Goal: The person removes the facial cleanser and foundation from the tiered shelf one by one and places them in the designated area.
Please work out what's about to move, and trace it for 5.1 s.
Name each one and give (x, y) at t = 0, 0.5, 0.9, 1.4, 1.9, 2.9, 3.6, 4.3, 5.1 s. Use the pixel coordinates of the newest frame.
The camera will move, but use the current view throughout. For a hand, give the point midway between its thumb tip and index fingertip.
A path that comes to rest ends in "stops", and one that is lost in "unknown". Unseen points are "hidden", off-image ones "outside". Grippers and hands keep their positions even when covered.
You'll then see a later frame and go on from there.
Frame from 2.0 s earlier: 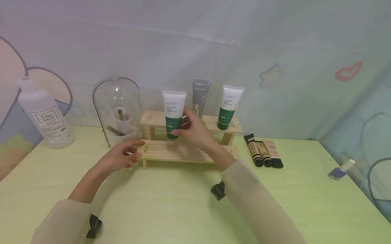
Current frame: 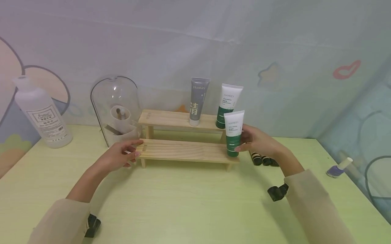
white and green cleanser tube: (233, 134) (250, 135) (260, 141) (267, 160) (268, 180) (264, 191) stops
right hand: (228, 139) (244, 142) (256, 149) (265, 166) (267, 184) (265, 190) (263, 187) (264, 186) (268, 175)

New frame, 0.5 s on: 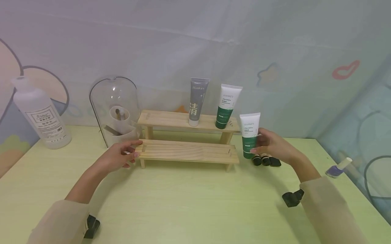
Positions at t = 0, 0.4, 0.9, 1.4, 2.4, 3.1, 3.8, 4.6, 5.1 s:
white and green cleanser tube: (250, 136) (259, 141) (267, 161) (267, 180) (264, 191) stops
right hand: (244, 142) (255, 149) (265, 166) (267, 184) (264, 190) (263, 187) (264, 186) (268, 175) (261, 168)

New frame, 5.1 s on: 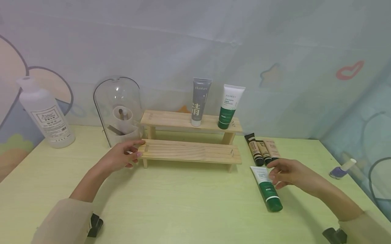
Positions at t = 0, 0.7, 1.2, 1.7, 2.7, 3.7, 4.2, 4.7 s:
right hand: (263, 168) (249, 162) (236, 156) (224, 144) (202, 115) (197, 111) stops

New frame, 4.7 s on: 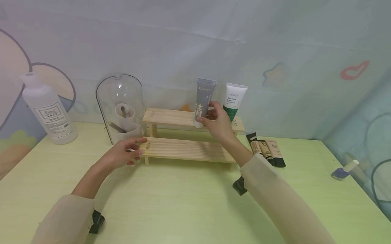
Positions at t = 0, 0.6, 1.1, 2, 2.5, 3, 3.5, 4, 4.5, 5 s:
gray cleanser tube with white cap: (203, 102) (207, 107) (209, 115) (224, 146) (242, 158) (265, 163) (281, 171) (285, 186) (285, 190) (282, 190)
right hand: (199, 112) (202, 117) (206, 124) (223, 151) (239, 162) (260, 167) (275, 174) (280, 187) (279, 190) (277, 189)

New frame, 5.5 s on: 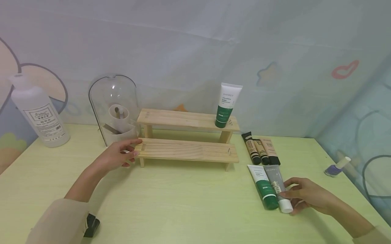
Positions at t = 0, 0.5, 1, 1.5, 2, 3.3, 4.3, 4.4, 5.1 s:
right hand: (273, 187) (276, 185) (277, 183) (278, 180) (274, 170) (246, 146) (227, 120) (226, 119) (222, 113)

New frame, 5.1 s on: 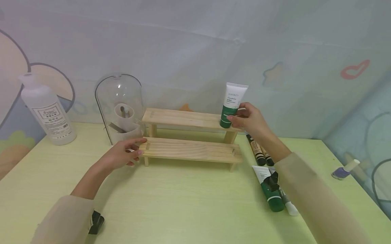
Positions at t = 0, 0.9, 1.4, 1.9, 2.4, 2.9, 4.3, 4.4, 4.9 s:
white and green cleanser tube: (231, 105) (232, 105) (234, 108) (240, 110) (244, 117) (249, 128) (283, 159) (286, 162) (300, 177)
right hand: (227, 113) (226, 114) (228, 115) (233, 116) (239, 122) (244, 132) (277, 159) (280, 162) (293, 176)

